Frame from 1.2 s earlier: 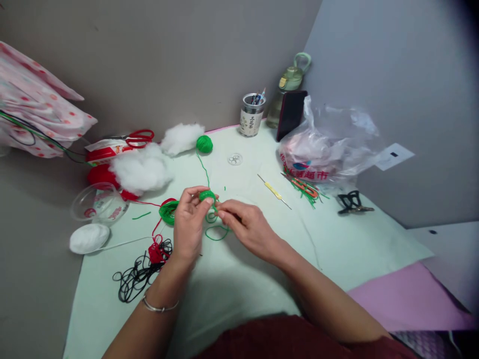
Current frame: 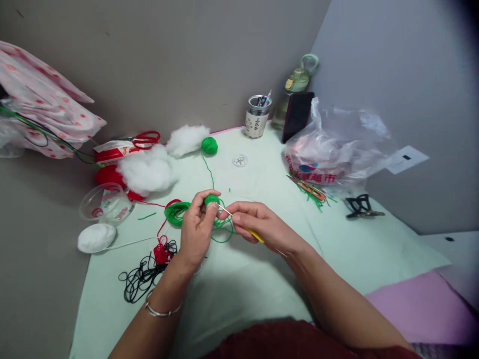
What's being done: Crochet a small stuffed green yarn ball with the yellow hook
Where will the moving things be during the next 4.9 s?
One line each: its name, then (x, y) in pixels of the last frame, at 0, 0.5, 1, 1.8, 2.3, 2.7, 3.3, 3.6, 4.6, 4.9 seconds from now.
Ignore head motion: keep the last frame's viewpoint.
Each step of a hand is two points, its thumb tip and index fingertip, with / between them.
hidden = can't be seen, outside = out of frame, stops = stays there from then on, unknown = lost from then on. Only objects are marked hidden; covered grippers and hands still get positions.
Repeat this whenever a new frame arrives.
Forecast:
small green crocheted ball: (212, 201) (215, 201) (218, 206) (201, 194) (224, 205) (227, 202) (222, 203) (207, 200) (216, 202) (217, 203)
yellow crochet hook: (255, 234) (256, 226) (232, 227) (238, 238) (244, 218) (242, 220) (239, 224) (238, 226) (250, 232) (251, 229)
left hand: (217, 202)/(220, 196) (222, 203)/(221, 193) (220, 205)/(226, 204) (205, 192)/(208, 188) (227, 203)/(229, 197) (227, 201)/(233, 193) (227, 202)/(225, 196) (213, 198)/(212, 194) (222, 203)/(223, 194) (223, 203)/(224, 194)
right hand: (230, 218)/(221, 221) (232, 212)/(225, 217) (225, 229)/(222, 231) (230, 243)/(223, 253) (222, 212)/(233, 221) (224, 206)/(232, 225) (222, 213)/(234, 231) (218, 229)/(215, 220) (230, 213)/(223, 226) (230, 210)/(227, 224)

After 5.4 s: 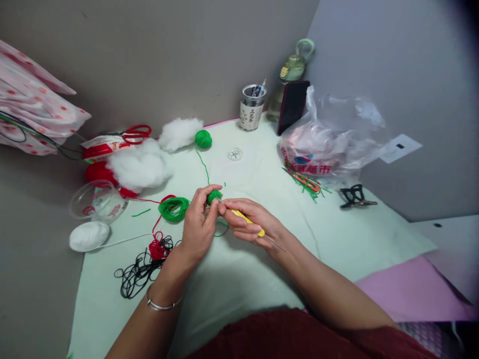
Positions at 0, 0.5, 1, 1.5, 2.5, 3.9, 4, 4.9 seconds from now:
small green crocheted ball: (214, 197) (214, 199) (214, 201) (215, 203) (197, 196) (221, 200) stops
yellow crochet hook: (248, 221) (270, 225) (247, 225) (243, 224) hidden (257, 177) stops
right hand: (222, 203)/(222, 212) (243, 203)/(241, 224) (221, 207)/(222, 221) (220, 205)/(221, 218) (230, 204)/(226, 215) (222, 203)/(234, 215) stops

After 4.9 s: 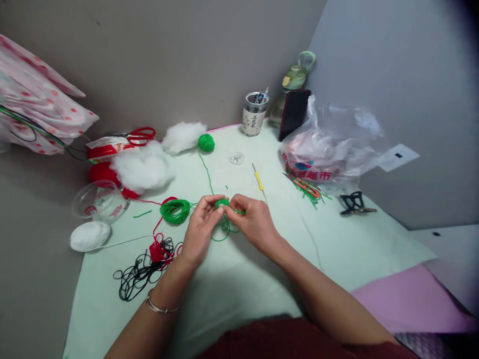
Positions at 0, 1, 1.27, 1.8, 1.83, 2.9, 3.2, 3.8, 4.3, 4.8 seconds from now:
small green crocheted ball: (222, 204) (220, 207) (217, 207) (214, 206) (214, 207) (212, 209) (219, 202) (213, 205) (217, 203) (215, 208)
left hand: (224, 207)/(222, 199) (224, 206)/(220, 204) (222, 207)/(218, 203) (218, 206)/(212, 202) (216, 206)/(211, 202) (216, 206)/(209, 205) (219, 203)/(214, 201) (218, 205)/(209, 202) (221, 205)/(211, 202) (218, 208)/(215, 202)
right hand: (226, 209)/(235, 217) (222, 210)/(233, 217) (221, 211)/(224, 220) (217, 214)/(224, 223) (217, 216)/(223, 225) (216, 220)/(217, 228) (221, 208)/(229, 220) (216, 215)/(224, 226) (222, 212)/(231, 223) (218, 216)/(228, 224)

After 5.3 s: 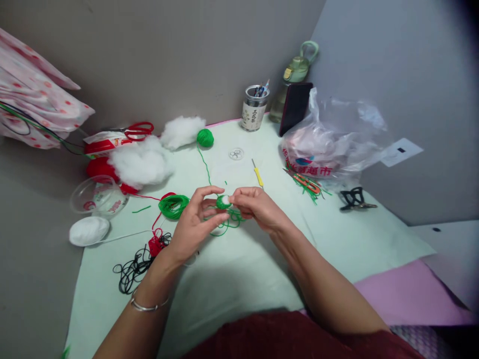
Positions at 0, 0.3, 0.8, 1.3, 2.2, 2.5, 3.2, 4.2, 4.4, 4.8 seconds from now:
small green crocheted ball: (224, 202) (225, 209) (218, 211) (209, 222) (178, 225) (194, 231) (186, 238) (196, 221) (199, 222) (202, 223)
yellow crochet hook: (258, 176) (258, 176) (258, 176) (258, 176) (258, 176) (258, 176) (256, 174) (257, 180) (253, 191) (250, 193)
coil of green yarn: (174, 205) (174, 205) (174, 205) (174, 205) (197, 203) stops
left hand: (227, 212)/(224, 194) (229, 215)/(233, 205) (224, 215)/(224, 209) (209, 221)/(212, 217) (172, 221)/(180, 217) (190, 226)/(201, 225) (179, 236)/(190, 230) (200, 219)/(198, 217) (203, 222)/(201, 218) (205, 222)/(202, 218)
right hand: (226, 200)/(237, 208) (228, 200)/(240, 209) (226, 199)/(230, 210) (260, 173)/(252, 185) (238, 192)/(236, 176) (216, 216)/(205, 215) (250, 178)/(244, 179) (251, 182)/(250, 184) (252, 188)/(246, 191) (248, 190)/(242, 193)

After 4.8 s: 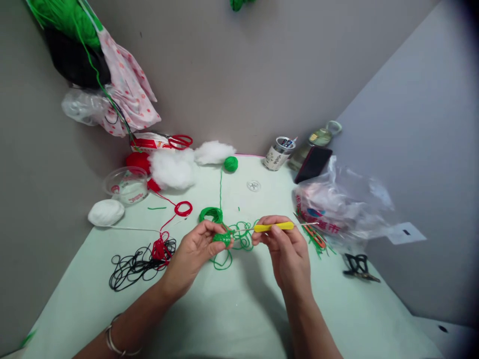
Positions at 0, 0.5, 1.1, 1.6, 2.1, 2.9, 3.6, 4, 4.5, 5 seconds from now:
small green crocheted ball: (222, 239) (232, 239) (263, 229) (260, 238) (259, 236) (257, 227) (259, 226) (258, 230) (259, 230) (258, 237)
yellow crochet hook: (273, 226) (275, 238) (291, 236) (289, 240) (295, 247) (293, 244) (296, 249) (300, 249) (302, 234) (308, 239)
left hand: (228, 240)/(222, 235) (240, 241)/(232, 235) (250, 219)/(246, 209) (232, 195)/(220, 222) (263, 249)/(255, 233) (261, 234)/(261, 207) (257, 235)/(262, 203) (256, 239)/(258, 202) (262, 241)/(259, 199) (256, 247)/(266, 204)
right hand: (272, 224)/(265, 224) (261, 234)/(255, 229) (269, 227)/(269, 219) (266, 230)/(266, 230) (268, 230)/(269, 230) (268, 228)/(270, 224) (269, 232)/(270, 226) (271, 233)/(269, 223) (284, 230)/(275, 224) (274, 234)/(270, 230)

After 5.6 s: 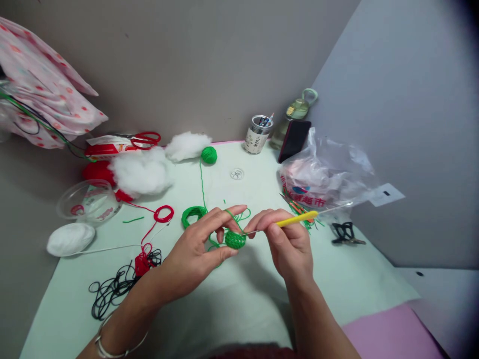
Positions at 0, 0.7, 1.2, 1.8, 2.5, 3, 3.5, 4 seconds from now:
yellow crochet hook: (295, 219) (294, 276) (280, 285) (301, 248) (286, 238) (298, 226) (293, 235) (288, 219)
left hand: (234, 247)/(247, 211) (241, 242)/(239, 201) (245, 233)/(233, 198) (235, 235)/(237, 202) (237, 239)/(240, 206) (232, 227)/(245, 213) (250, 246)/(246, 210) (247, 255)/(250, 218)
right hand: (270, 224)/(259, 230) (254, 245)/(242, 240) (253, 248)/(240, 237) (266, 237)/(251, 232) (257, 231)/(242, 230) (281, 222)/(267, 224) (263, 230)/(249, 229) (272, 223)/(257, 230)

